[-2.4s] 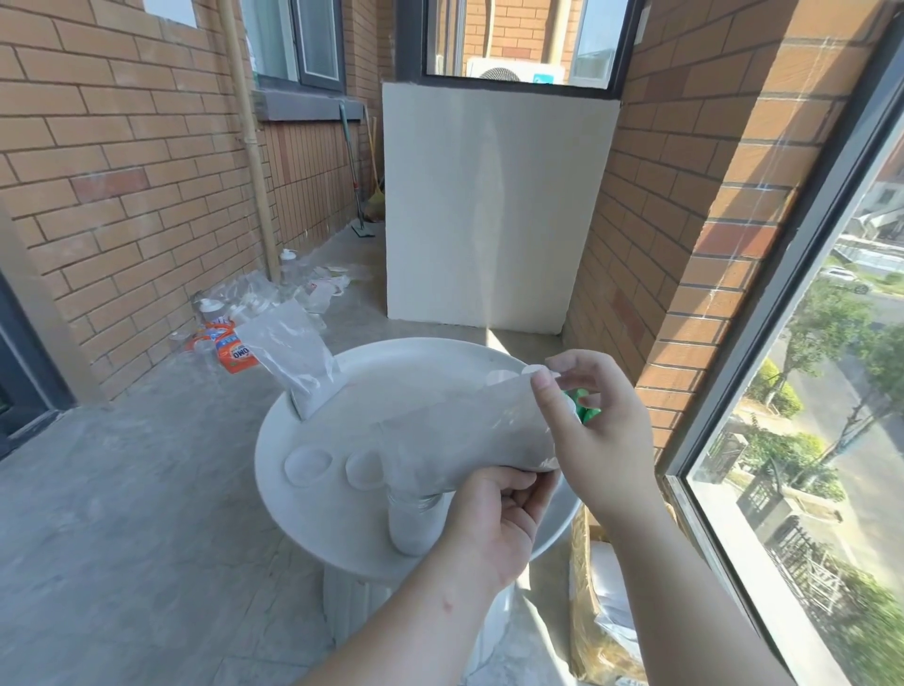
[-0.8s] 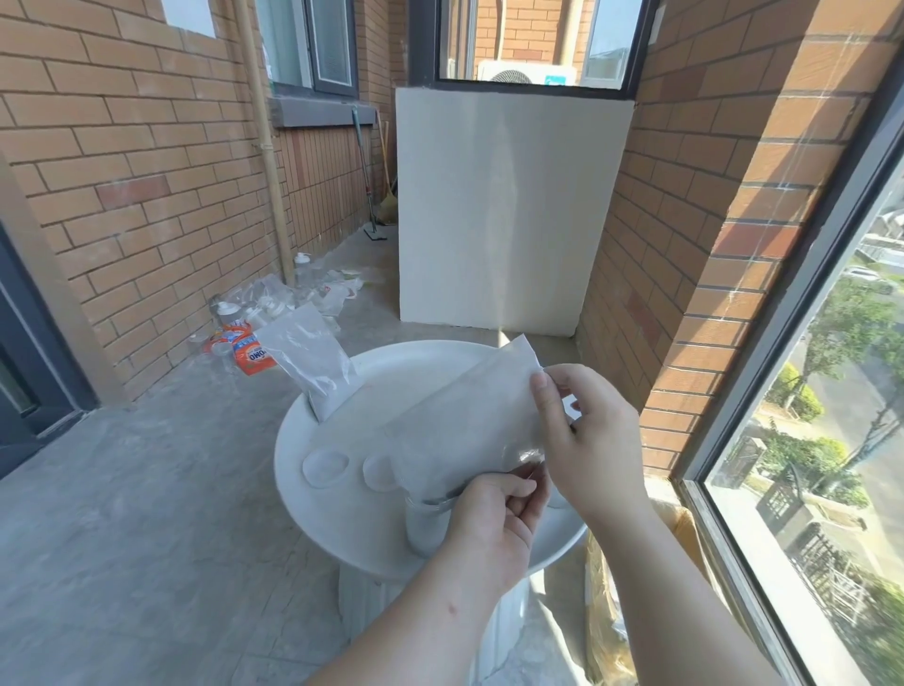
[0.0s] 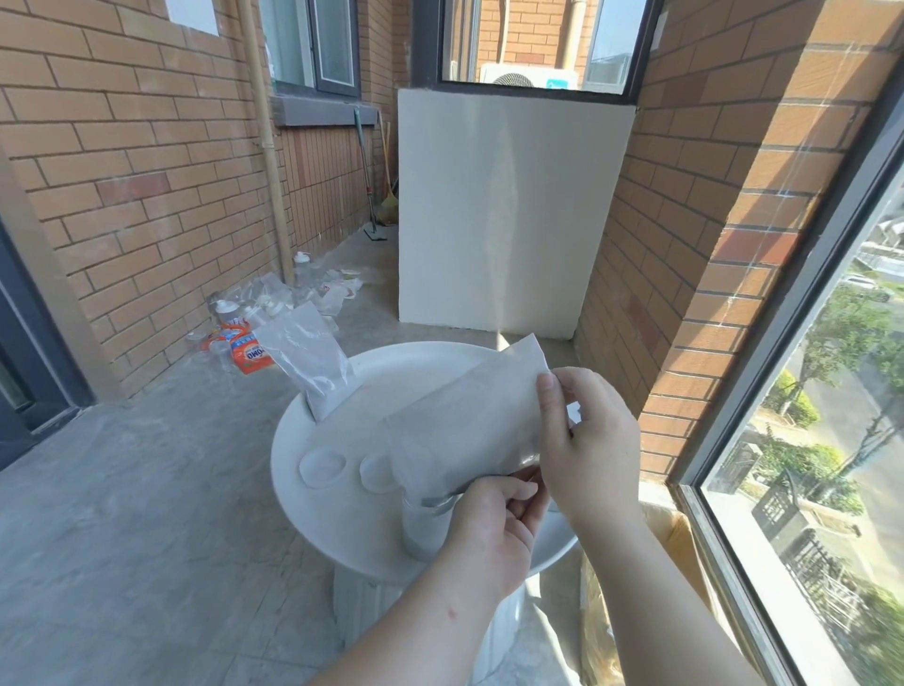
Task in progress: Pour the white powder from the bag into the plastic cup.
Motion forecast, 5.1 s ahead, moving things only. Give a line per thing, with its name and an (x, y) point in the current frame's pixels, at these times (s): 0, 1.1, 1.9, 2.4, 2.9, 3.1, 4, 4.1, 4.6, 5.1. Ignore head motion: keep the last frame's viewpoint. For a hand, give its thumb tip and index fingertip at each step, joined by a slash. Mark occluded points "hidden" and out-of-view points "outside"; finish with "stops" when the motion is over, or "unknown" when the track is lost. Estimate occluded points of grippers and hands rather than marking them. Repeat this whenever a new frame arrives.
left hand: (537, 502)/(538, 464) (557, 486)/(564, 444) (549, 491)/(556, 453) (547, 491)/(550, 457) (546, 491)/(550, 457) (546, 491)/(550, 457) (546, 492)/(545, 461) (546, 490)/(547, 459) (546, 483)/(552, 446) (551, 481)/(557, 437)
right hand: (552, 378)/(543, 397) (550, 407)/(546, 422) (554, 396)/(551, 412) (553, 391)/(548, 409) (551, 392)/(545, 409) (552, 391)/(544, 409) (550, 388)/(544, 401) (552, 387)/(546, 400) (548, 392)/(545, 406) (554, 412)/(550, 423)

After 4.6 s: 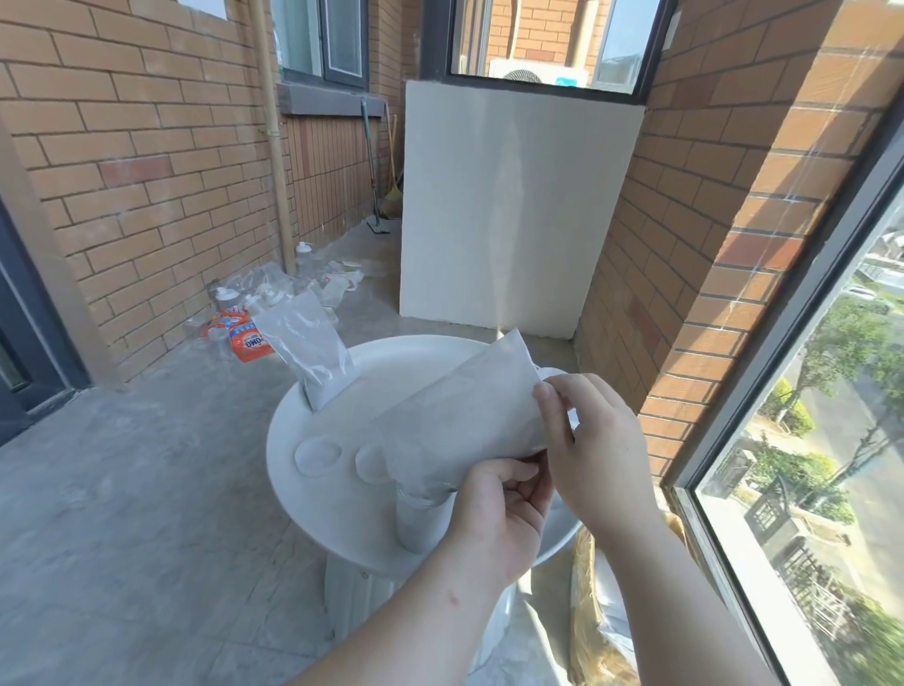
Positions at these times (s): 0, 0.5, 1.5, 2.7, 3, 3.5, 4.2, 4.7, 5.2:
right hand: (548, 387)/(544, 401) (553, 407)/(549, 419) (552, 387)/(546, 403) (544, 389)/(540, 404) (551, 401)/(545, 410) (553, 396)/(547, 405) (550, 395)/(539, 397) (548, 397)/(543, 403) (571, 413)/(555, 413)

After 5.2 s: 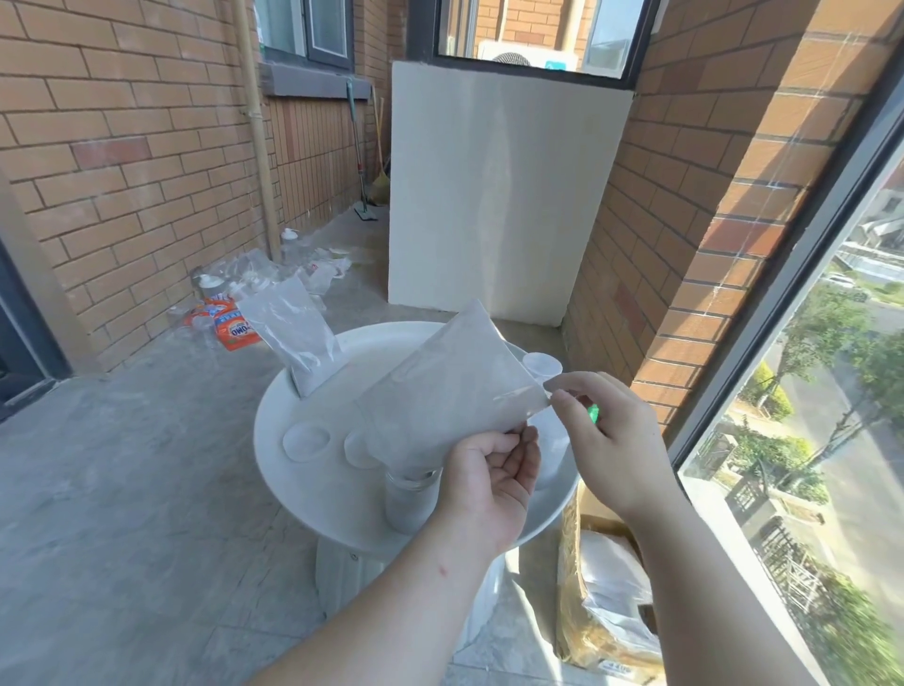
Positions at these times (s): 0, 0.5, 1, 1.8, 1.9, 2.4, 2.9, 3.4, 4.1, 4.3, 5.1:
translucent plastic powder bag: (449, 392) (449, 391) (452, 394) (436, 389) (432, 388) (421, 392) (419, 388) (418, 385) (415, 388) (422, 379) (422, 385)
left hand: (524, 447)/(530, 425) (521, 448)/(529, 426) (522, 447)/(531, 423) (517, 458)/(514, 443) (515, 459)/(511, 444) (510, 460)/(512, 428) (509, 460)/(509, 435) (506, 463)/(508, 441) (510, 466)/(513, 445) (513, 468)/(519, 453) (512, 473)/(517, 457)
right hand: (556, 395)/(541, 394) (551, 399)/(554, 411) (547, 400)/(550, 406) (504, 362)/(502, 379) (502, 360)/(499, 377) (482, 362)/(481, 380) (487, 353)/(485, 373) (484, 353)/(481, 372) (480, 350)/(481, 369) (482, 345)/(484, 365) (485, 345)/(485, 362)

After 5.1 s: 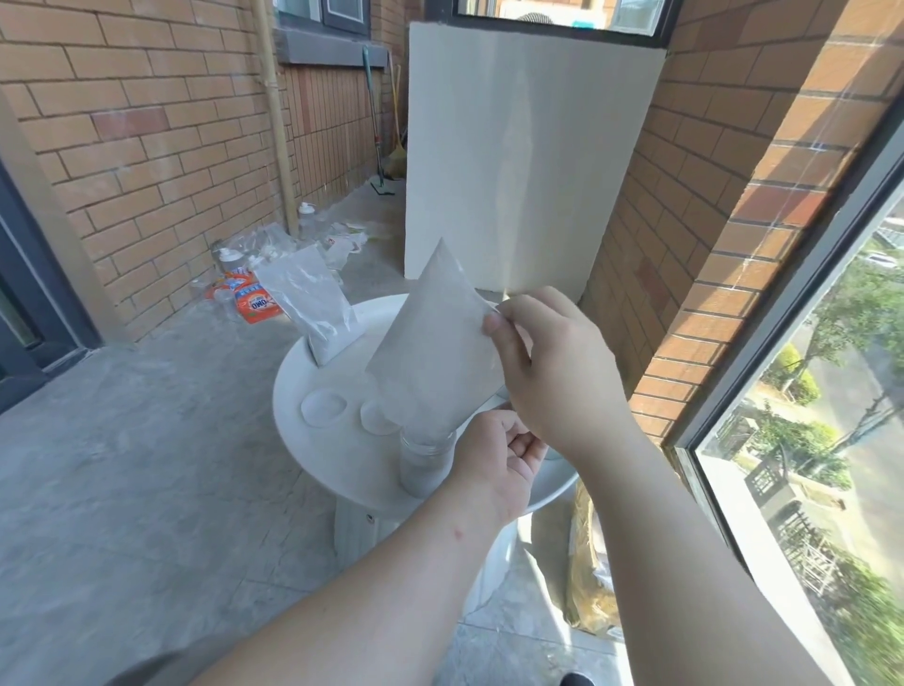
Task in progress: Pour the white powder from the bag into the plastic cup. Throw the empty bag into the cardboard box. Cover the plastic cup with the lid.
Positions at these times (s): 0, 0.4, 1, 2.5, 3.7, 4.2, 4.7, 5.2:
translucent plastic powder bag: (436, 348) (439, 340) (437, 346) (726, 412) (676, 547) (646, 534) stops
clear plastic cup: (425, 463) (425, 463) (425, 463) (425, 463) (425, 463) (425, 463) (425, 463) (431, 441)
left hand: (526, 439)/(532, 421) (527, 441)/(529, 414) (531, 438)/(532, 410) (682, 401)/(684, 398) (644, 526)/(663, 510) (615, 422)/(641, 415) (365, 394)/(376, 383) (395, 446)/(382, 444)
right hand: (502, 307)/(501, 325) (507, 307)/(505, 323) (506, 307)/(502, 326) (750, 488)/(766, 479) (735, 564)/(695, 533) (656, 440)/(627, 436) (433, 486)/(451, 445) (406, 476)/(433, 436)

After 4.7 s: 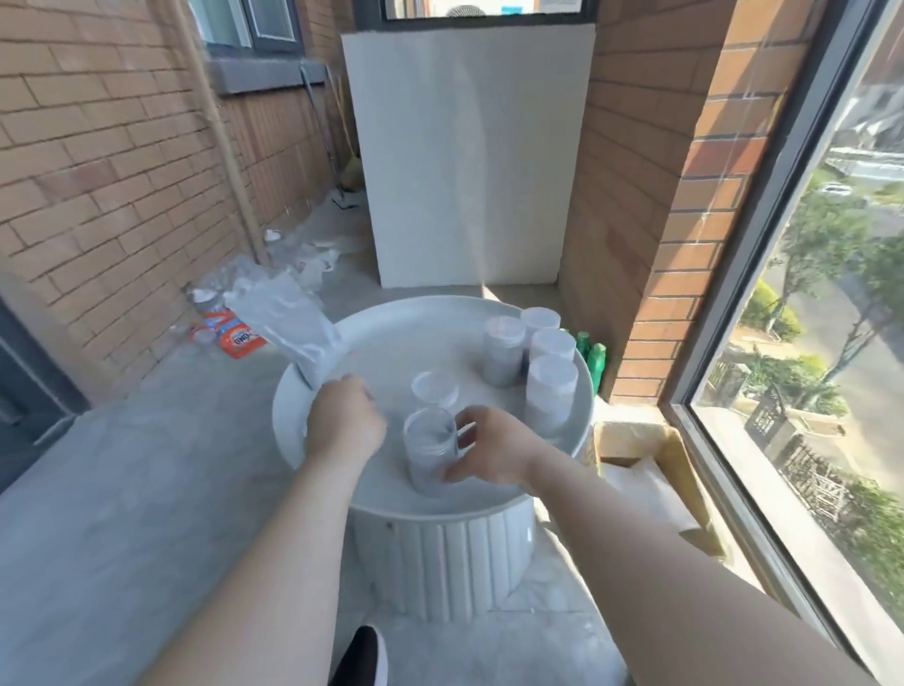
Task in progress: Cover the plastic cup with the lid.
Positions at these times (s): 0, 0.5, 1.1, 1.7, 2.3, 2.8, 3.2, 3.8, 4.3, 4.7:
clear plastic cup: (431, 451) (433, 440) (477, 381) (482, 390) (476, 394) (484, 391) (486, 389) (485, 390) (493, 384) (497, 383)
clear round plastic lid: hidden hidden (447, 361) (478, 353) (475, 360) (488, 361) (492, 361) (489, 362) (497, 351) (500, 357)
left hand: (362, 407)/(370, 395) (400, 451)/(386, 452) (481, 394)/(462, 341) (497, 340)/(454, 364) (492, 334)/(461, 368) (493, 336)/(463, 360) (490, 325)/(458, 354) (488, 327)/(462, 350) (506, 327)/(481, 348) (496, 323)/(472, 338)
right hand: (442, 483)/(453, 440) (415, 478)/(434, 435) (455, 415)/(465, 382) (466, 423)/(488, 390) (462, 426)/(481, 393) (467, 417)/(489, 385) (473, 410)/(494, 387) (469, 417)/(488, 384) (482, 408)/(498, 373) (472, 393)/(496, 361)

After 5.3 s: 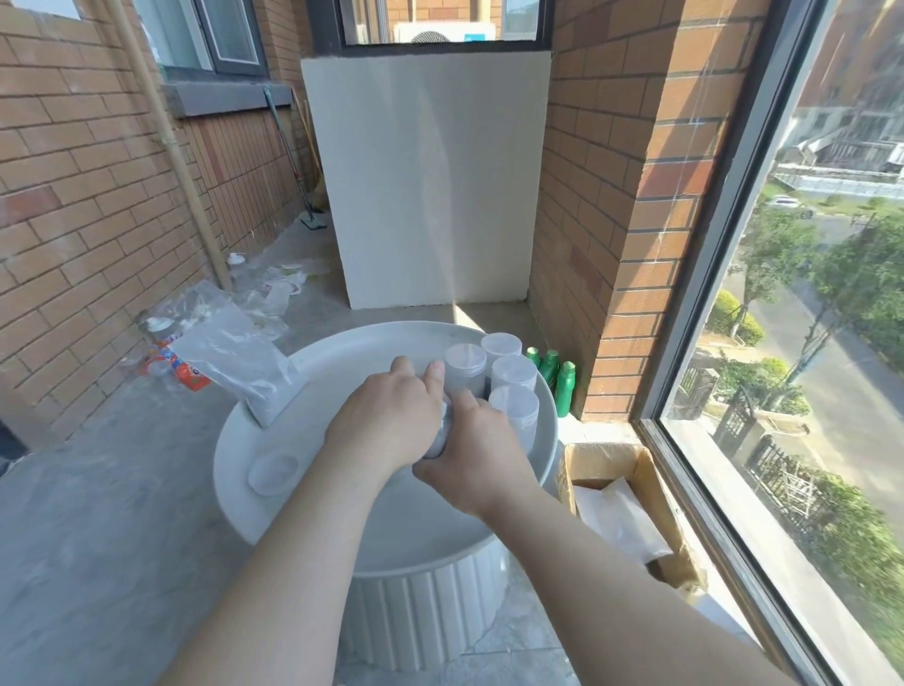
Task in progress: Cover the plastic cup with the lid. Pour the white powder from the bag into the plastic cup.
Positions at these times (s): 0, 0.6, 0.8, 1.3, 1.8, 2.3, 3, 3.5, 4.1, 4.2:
clear plastic cup: (442, 427) (440, 421) (436, 424) (443, 415) (447, 442) (457, 404) (449, 408) (460, 412) stops
clear round plastic lid: (444, 402) (436, 388) (432, 389) (438, 387) (440, 408) (452, 377) (434, 368) (438, 372) (443, 378) (443, 378)
clear plastic cup: (389, 467) (389, 467) (389, 467) (389, 467) (388, 442) (395, 454) (393, 488) stops
translucent plastic powder bag: (240, 359) (240, 359) (240, 359) (240, 359) (240, 359) (240, 359) (240, 359) (232, 359) (296, 342) (310, 341)
left hand: (430, 363)/(414, 384) (455, 365)/(435, 367) (445, 391)/(450, 388) (458, 376)/(436, 385) (371, 407)/(366, 383) (417, 465)/(402, 390) (327, 403)/(307, 373) (241, 363)/(223, 354) (299, 352)/(292, 335) (314, 333)/(306, 314)
right hand: (421, 453)/(444, 421) (422, 452)/(448, 421) (417, 465)/(439, 432) (410, 457)/(438, 423) (447, 440)/(447, 408) (483, 411)/(465, 395) (428, 367)/(426, 348) (407, 348)/(397, 336) (436, 336)/(423, 323) (445, 327)/(434, 310)

